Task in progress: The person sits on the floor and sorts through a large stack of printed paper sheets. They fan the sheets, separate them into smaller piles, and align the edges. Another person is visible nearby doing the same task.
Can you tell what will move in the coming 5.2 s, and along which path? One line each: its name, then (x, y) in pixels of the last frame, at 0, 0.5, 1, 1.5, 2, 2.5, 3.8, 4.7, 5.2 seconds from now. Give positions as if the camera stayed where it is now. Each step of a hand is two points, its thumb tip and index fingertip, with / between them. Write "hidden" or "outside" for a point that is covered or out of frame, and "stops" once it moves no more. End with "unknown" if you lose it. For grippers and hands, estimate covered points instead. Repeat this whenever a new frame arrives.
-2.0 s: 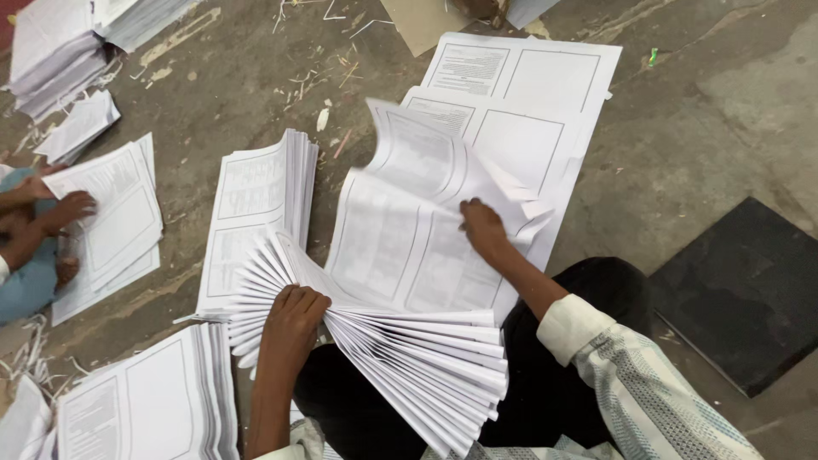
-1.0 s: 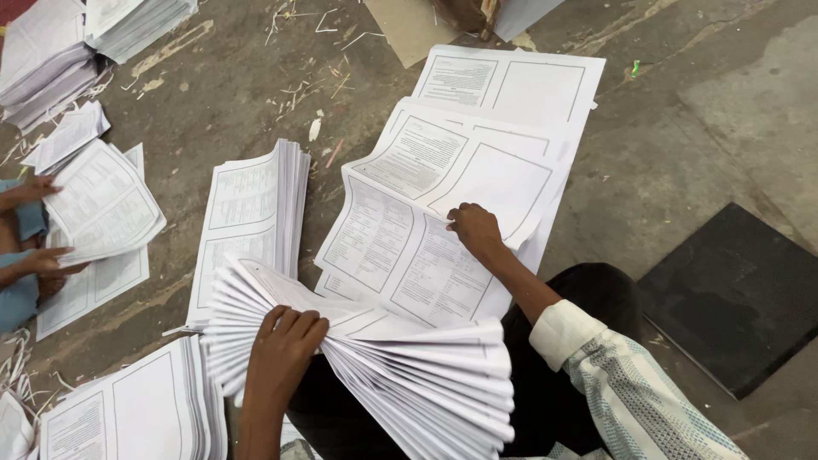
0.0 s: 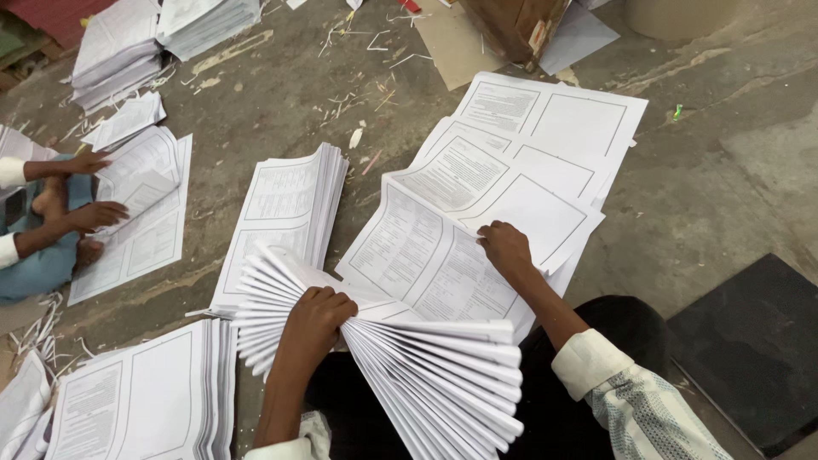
fanned bundle of folded sheets: (377, 345) (375, 341) (381, 337) (369, 341) (368, 345) (375, 352) (380, 350) (378, 332) (372, 325)
large printed sheet: (467, 230) (464, 227) (457, 229) (380, 282) hidden hidden hidden hidden hidden
left hand: (336, 318)/(347, 315) (334, 326)/(346, 321) (349, 312)/(361, 304) (333, 313)/(361, 275) (333, 323)/(344, 315) (338, 318)/(358, 306) (340, 322)/(347, 312) (340, 308)/(346, 297) (334, 315)/(344, 297)
right hand: (478, 241)/(479, 235) (477, 231)/(479, 223) (474, 243)/(467, 234) (409, 337)/(399, 330) (479, 247)/(494, 216) (485, 251)/(504, 218) (424, 309)/(406, 313) (413, 345)/(407, 327) (426, 343)/(418, 314)

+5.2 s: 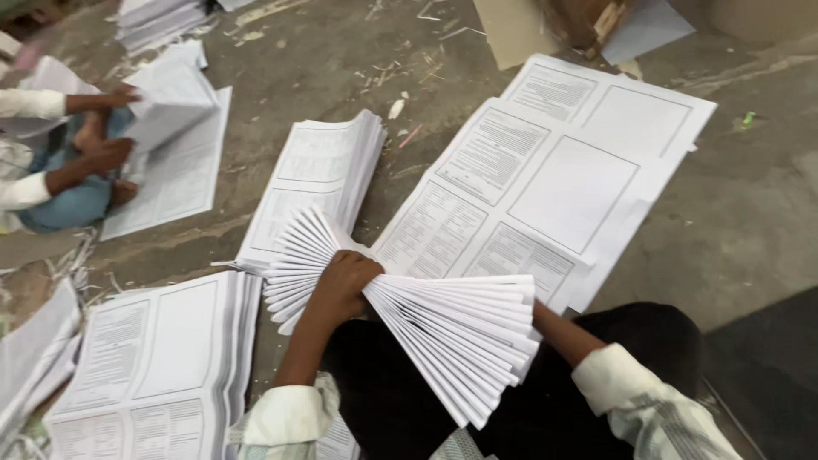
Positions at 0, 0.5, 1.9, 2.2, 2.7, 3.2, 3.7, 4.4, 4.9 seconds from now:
large printed sheet: hidden hidden (499, 228) (414, 307) hidden hidden hidden hidden hidden
large printed sheet: hidden hidden hidden (496, 224) (435, 268) hidden hidden hidden hidden
large printed sheet: hidden hidden hidden hidden (495, 216) (489, 235) hidden hidden hidden
large printed sheet: hidden hidden hidden hidden hidden hidden (495, 227) (426, 284) hidden
large printed sheet: hidden hidden hidden hidden hidden hidden hidden (499, 216) (487, 233)
left hand: (366, 291)/(379, 275) (370, 297)/(385, 282) (385, 297)/(392, 278) (393, 306)/(399, 258) (383, 300)/(399, 263) (383, 300)/(397, 275) (387, 301)/(392, 277) (387, 302)/(405, 252) (387, 300)/(393, 279)
right hand: (453, 332)/(446, 302) (504, 236)/(506, 236) (520, 246)/(515, 238) (445, 297)/(433, 298) (451, 285)/(449, 280) (495, 249)/(493, 247) (498, 243)/(507, 233) (461, 307)/(452, 294) (506, 249)/(504, 248)

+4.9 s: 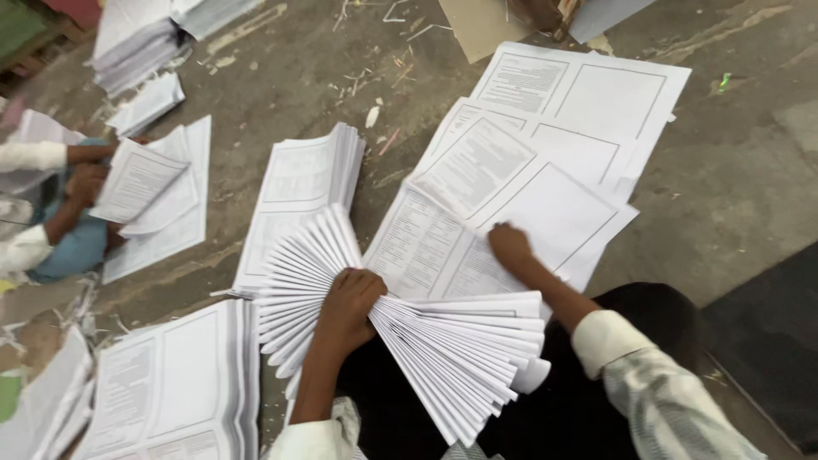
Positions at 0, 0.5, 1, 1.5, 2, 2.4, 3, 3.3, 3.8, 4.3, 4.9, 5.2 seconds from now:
fanned bundle of folded sheets: (403, 326) (402, 331) (391, 325) (399, 321) (398, 320) (395, 338) (403, 330) (402, 330) (404, 331) (400, 330) (396, 334) (394, 341)
large printed sheet: hidden (481, 219) (426, 244) hidden hidden hidden hidden hidden hidden hidden hidden hidden
large printed sheet: hidden hidden hidden (495, 199) (491, 205) (408, 305) hidden hidden hidden hidden hidden hidden
large printed sheet: hidden hidden hidden hidden hidden (480, 190) (486, 198) (482, 190) (483, 195) (492, 194) (405, 238) (402, 314)
left hand: (380, 314)/(384, 293) (387, 319)/(389, 277) (393, 321)/(391, 273) (386, 324)/(392, 279) (390, 320)/(386, 299) (385, 324)/(387, 284) (390, 325)/(385, 299) (390, 325)/(387, 294) (390, 328)/(387, 296) (389, 327)/(387, 297) (379, 326)/(390, 261) (382, 333)/(385, 297)
right hand: (501, 243)/(499, 241) (473, 236)/(473, 232) (455, 277)/(458, 273) (523, 211)/(524, 214) (515, 213)/(514, 214) (442, 332)/(431, 333) (516, 220)/(527, 214) (507, 224)/(523, 198) (515, 212)/(525, 207) (532, 208)/(534, 209) (447, 297)/(431, 292) (448, 335)/(429, 324)

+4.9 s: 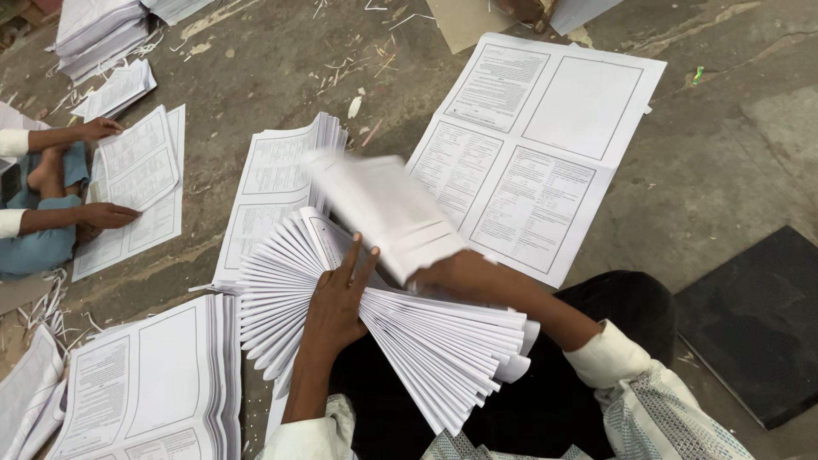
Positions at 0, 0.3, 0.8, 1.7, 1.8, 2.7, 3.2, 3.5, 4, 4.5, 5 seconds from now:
stack of large printed sheets: (521, 147) (521, 147) (521, 147) (518, 143) (524, 141) (494, 176) stops
large printed sheet: (390, 224) (391, 297) hidden hidden hidden hidden hidden hidden hidden hidden hidden
large printed sheet: hidden hidden hidden hidden hidden hidden (482, 187) (475, 196) (411, 257) (420, 275) hidden
left hand: (363, 315)/(374, 249) (367, 322)/(369, 286) (355, 315)/(365, 297) (356, 316)/(364, 289) (357, 317)/(364, 292) (370, 314)/(373, 288) (371, 298)/(386, 280) (374, 269)/(377, 258) (370, 284)/(391, 236) (373, 283)/(385, 274) (377, 283)/(380, 282)
right hand: (431, 285)/(414, 280) (434, 320)/(415, 310) (457, 309)/(436, 299) (586, 173)/(611, 175) (598, 162)/(627, 163) (560, 195)/(577, 186) (511, 202)/(531, 163) (494, 206)/(499, 206) (441, 281)/(452, 285) (466, 221)/(465, 186) (456, 290)/(410, 303)

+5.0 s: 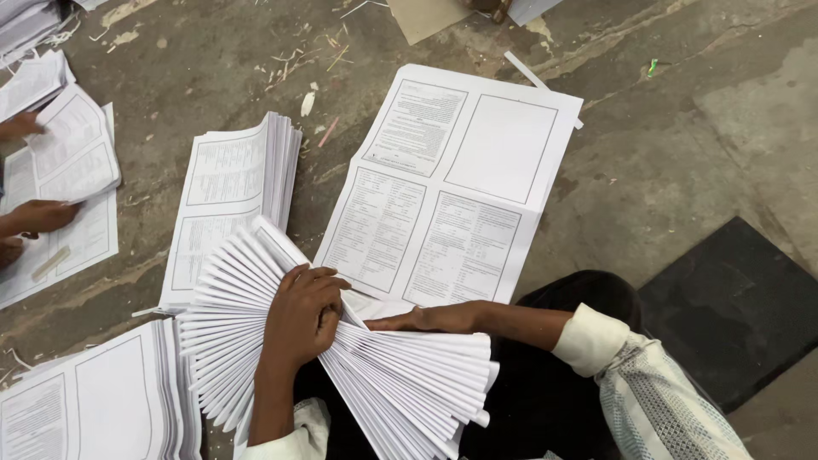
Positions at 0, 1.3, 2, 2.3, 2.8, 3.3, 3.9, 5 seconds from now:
fanned bundle of folded sheets: (339, 348) (336, 346) (340, 344) (343, 338) (346, 340) (339, 338) (347, 334) (349, 333)
large printed sheet: (437, 185) (428, 215) hidden hidden hidden hidden hidden hidden
large printed sheet: hidden hidden (428, 214) (372, 297) hidden hidden hidden hidden
large printed sheet: hidden hidden hidden (444, 181) (372, 272) hidden hidden hidden
large printed sheet: hidden hidden hidden hidden (446, 187) (429, 217) hidden hidden
left hand: (329, 312)/(332, 312) (339, 312)/(347, 270) (335, 308)/(347, 296) (337, 302)/(345, 284) (334, 311)/(347, 275) (338, 306)/(344, 293) (339, 303)/(345, 295) (345, 301)/(348, 286)
right hand: (412, 314)/(369, 326) (437, 226)/(433, 220) (444, 220)/(442, 218) (407, 264)/(397, 274) (409, 298)/(406, 297) (445, 227)/(443, 221) (460, 213)/(461, 210) (431, 209)/(445, 181)

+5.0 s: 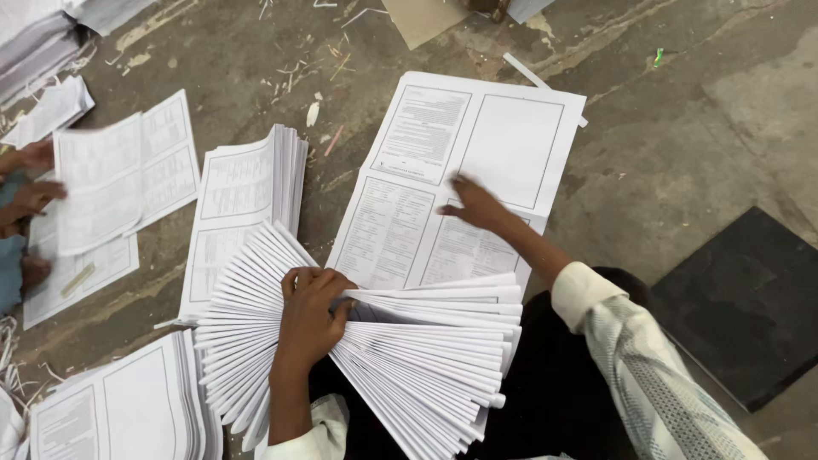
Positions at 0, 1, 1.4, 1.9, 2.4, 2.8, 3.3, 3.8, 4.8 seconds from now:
large printed sheet: (447, 189) (383, 266) hidden hidden hidden hidden hidden hidden hidden
large printed sheet: hidden hidden hidden hidden (443, 193) (438, 213) hidden hidden hidden
large printed sheet: hidden hidden hidden hidden hidden hidden hidden (447, 196) (427, 226)
left hand: (351, 306)/(354, 291) (348, 305)/(359, 274) (345, 307)/(349, 301) (348, 306)/(354, 293) (347, 309)/(354, 284) (349, 307)/(356, 298) (351, 307)/(355, 297) (355, 307)/(367, 287) (351, 306)/(353, 301)
right hand: (438, 211)/(450, 183) (423, 283)/(419, 285) (470, 212)/(469, 207) (437, 219)/(444, 197) (410, 284)/(400, 294) (455, 229)/(451, 223) (463, 216)/(472, 187) (419, 252)/(407, 257) (435, 247)/(433, 244)

